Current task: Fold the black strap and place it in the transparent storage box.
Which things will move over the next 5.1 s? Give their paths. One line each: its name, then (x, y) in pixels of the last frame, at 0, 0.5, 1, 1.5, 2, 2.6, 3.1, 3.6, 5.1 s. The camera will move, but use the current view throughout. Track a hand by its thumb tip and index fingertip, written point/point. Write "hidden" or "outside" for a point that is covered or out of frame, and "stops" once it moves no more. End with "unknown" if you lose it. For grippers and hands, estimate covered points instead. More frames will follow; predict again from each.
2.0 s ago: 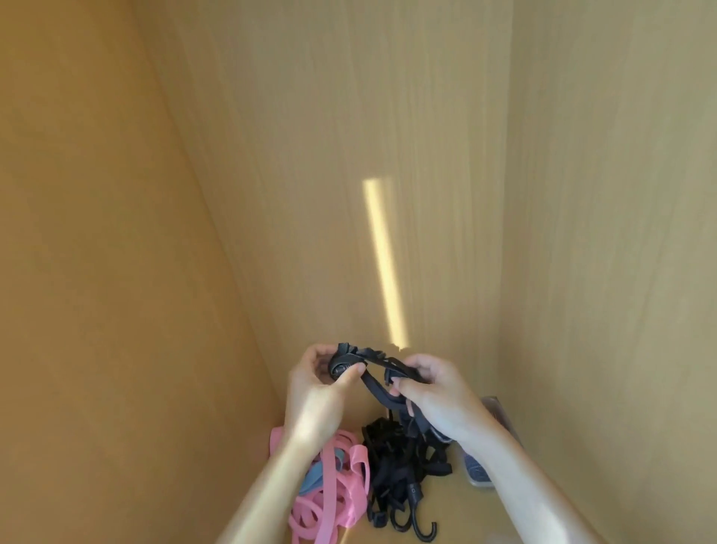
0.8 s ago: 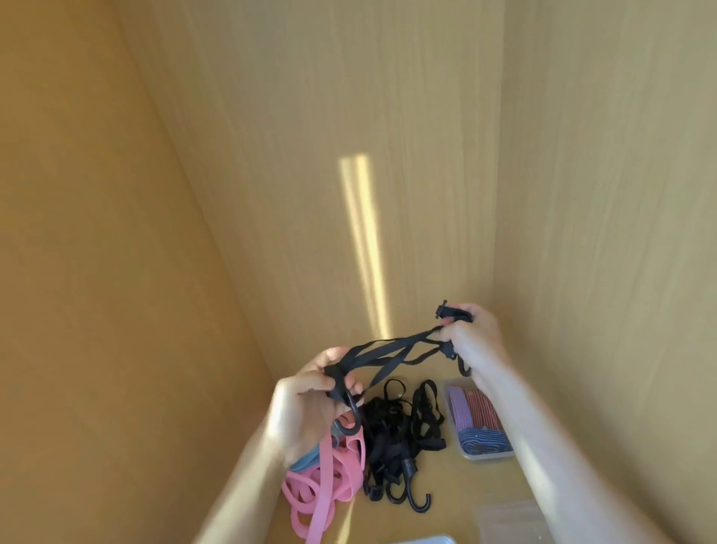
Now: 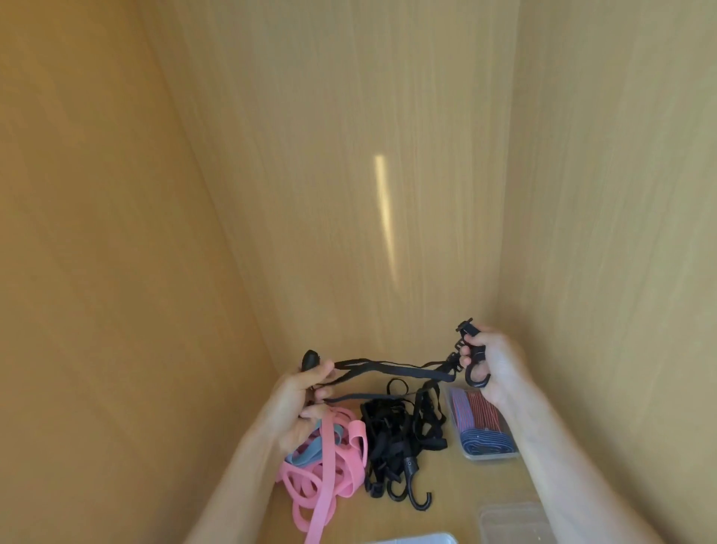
black strap with hooks and buckles: (394, 370) (401, 423) (384, 385) (407, 376) (419, 388) (397, 394) (391, 374) (403, 378) (430, 380)
left hand: (333, 363)/(325, 373) (344, 376)/(334, 360) (379, 345)/(370, 348) (373, 330)/(363, 358) (384, 363)/(385, 377) (348, 343)/(353, 331) (352, 331)/(353, 339) (343, 362)/(337, 376) (376, 342)/(375, 349)
right hand: (469, 346)/(466, 333) (455, 360)/(463, 338) (397, 364)/(395, 352) (388, 363)/(395, 380) (394, 361)/(392, 369) (376, 385)/(382, 397) (415, 359)/(411, 342) (429, 358)/(418, 343) (392, 328)/(401, 337)

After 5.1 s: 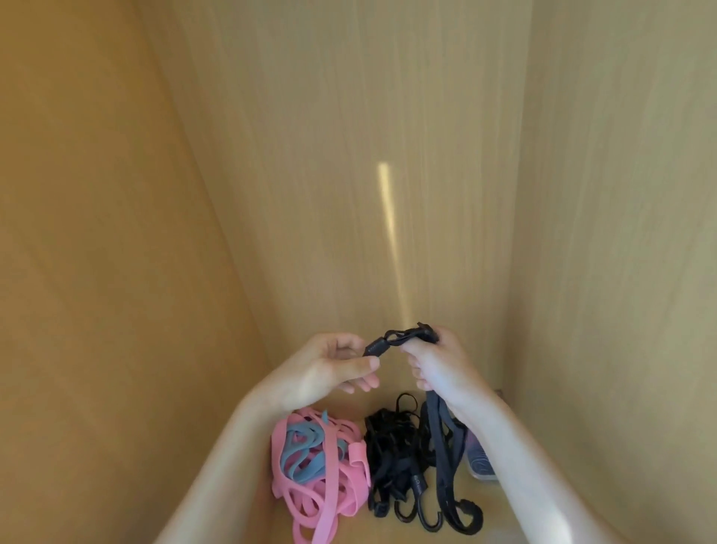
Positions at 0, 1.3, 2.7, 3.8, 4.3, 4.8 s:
black strap with hooks and buckles: (435, 398) (403, 409) (386, 345) (382, 363) (378, 375) (403, 423)
left hand: (379, 358)/(378, 364) (353, 314)/(363, 336) (351, 313)/(373, 328) (350, 339)/(350, 365) (352, 332)/(360, 346) (400, 392)/(369, 402)
right hand: (395, 341)/(405, 351) (374, 371)/(371, 367) (382, 378)/(378, 409) (379, 395)/(379, 387) (398, 394)/(399, 399) (410, 391)/(409, 379)

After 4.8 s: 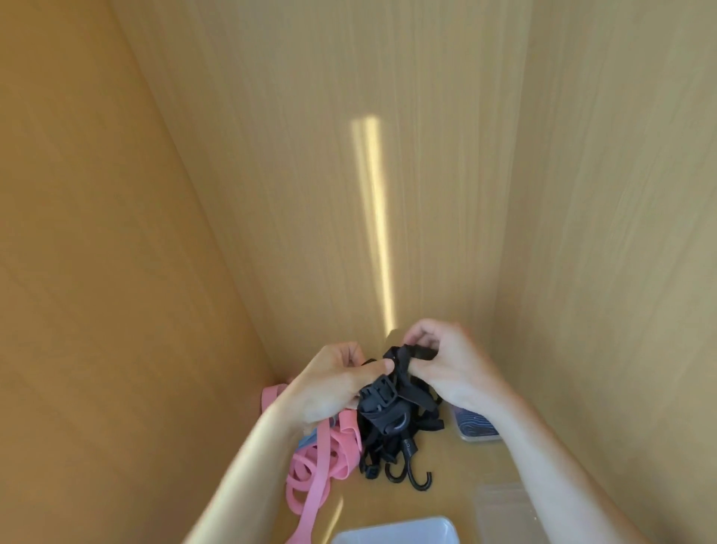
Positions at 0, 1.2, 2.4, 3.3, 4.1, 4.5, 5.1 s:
black strap with hooks and buckles: (394, 390) (376, 344) (389, 513) outside outside outside outside
black strap with hooks and buckles: (400, 445) (400, 445) (400, 445) (400, 445) (400, 445) (393, 425) (398, 384)
transparent storage box: (397, 533) (397, 533) (397, 533) outside outside outside outside
left hand: (391, 361)/(359, 371) (344, 331)/(378, 339) outside/(343, 493) outside/(354, 528) outside/(369, 534) outside/(379, 534) (364, 439)/(366, 413)
right hand: (400, 359)/(399, 348) (392, 362)/(400, 365) (391, 503)/(387, 495) outside (392, 465)/(389, 467) (399, 445)/(410, 453) (404, 343)/(407, 354)

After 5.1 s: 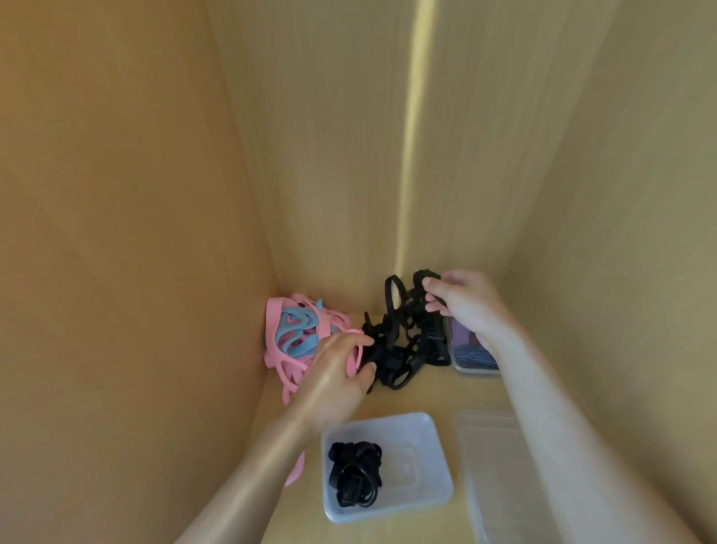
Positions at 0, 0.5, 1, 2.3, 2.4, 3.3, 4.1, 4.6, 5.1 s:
black strap with hooks and buckles: (414, 316) (427, 249) (418, 187) (455, 195) (446, 227) (440, 279) (459, 276) (457, 276) (438, 242)
left hand: (370, 364)/(374, 340) (410, 280)/(381, 256) (415, 243)/(416, 256) (376, 261)/(391, 254) (379, 263)/(400, 249) (411, 258)/(424, 236) (420, 215)/(442, 207) (412, 203)/(429, 186) (400, 179)/(405, 166)
right hand: (424, 279)/(424, 290) (444, 172)/(437, 183) (476, 27)/(461, 38) (570, 31)/(548, 40) (519, 109)/(503, 116) (439, 230)/(434, 210) (439, 234)/(421, 241) (427, 255)/(423, 265) (421, 256)/(420, 267)

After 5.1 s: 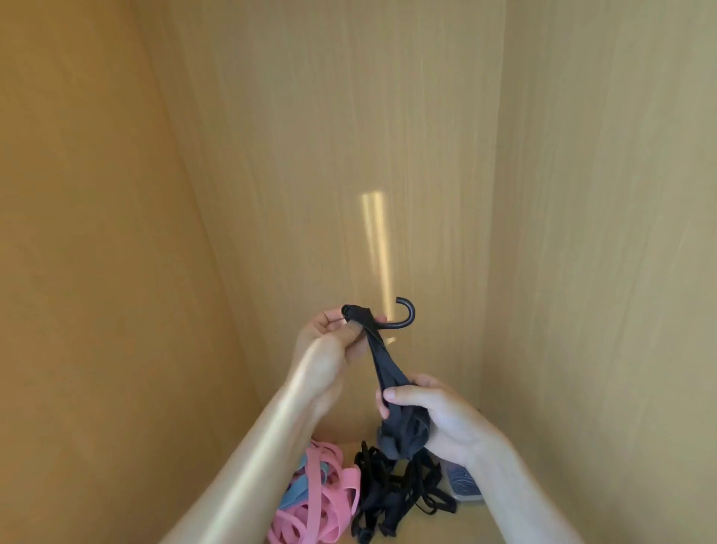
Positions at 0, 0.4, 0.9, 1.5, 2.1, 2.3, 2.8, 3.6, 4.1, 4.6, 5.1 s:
black strap with hooks and buckles: (392, 381) (405, 393) (380, 376) (382, 380) (399, 405) (394, 398) (388, 368) (427, 433) (419, 447) (386, 407) (378, 437)
left hand: (356, 326)/(360, 313) (375, 372)/(383, 364) (356, 364)/(369, 359) (341, 352)/(353, 343) (365, 438)/(364, 435) (358, 409)/(352, 408) (334, 356)/(331, 351) (409, 441)/(420, 433) (403, 448)/(396, 427) (374, 416)/(368, 411) (375, 432)/(363, 425)
right hand: (380, 396)/(381, 406) (397, 391)/(400, 392) (373, 390)/(380, 377) (422, 381)/(417, 366) (427, 362)/(420, 339) (425, 356)/(422, 337) (436, 369)/(440, 352) (426, 350)/(414, 358) (420, 386)/(411, 373) (393, 416)/(382, 389) (388, 455)/(363, 399)

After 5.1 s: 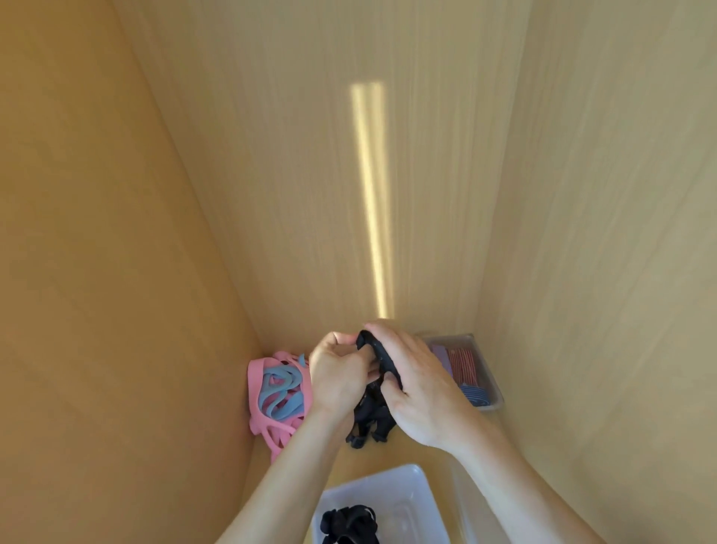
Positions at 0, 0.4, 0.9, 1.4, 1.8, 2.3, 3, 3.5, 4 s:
black strap with hooks and buckles: (350, 525) (350, 525) (347, 533) (356, 525) (360, 530) (364, 535) (377, 520) (350, 506) (348, 503)
black strap with hooks and buckles: (378, 357) (377, 414) (383, 486) (381, 500) (404, 508) (401, 510) (403, 512) (410, 509) (410, 505)
transparent plastic lid: (482, 510) (482, 510) (482, 510) (482, 510) (482, 510) (482, 510) (482, 510) (482, 510) (500, 507)
left hand: (375, 352)/(363, 345) (367, 405)/(361, 408) (335, 499)/(347, 465) (342, 536)/(361, 467) (353, 512)/(366, 477) (350, 515)/(371, 478) (377, 504)/(382, 468) (445, 543)/(422, 459) (442, 537)/(419, 453)
right hand: (388, 373)/(363, 321) (372, 432)/(364, 384) (389, 511)/(374, 445) (366, 527)/(388, 463) (411, 509)/(403, 457) (404, 539)/(395, 498) (412, 510)/(383, 481) (468, 479)/(473, 477) (458, 516)/(492, 505)

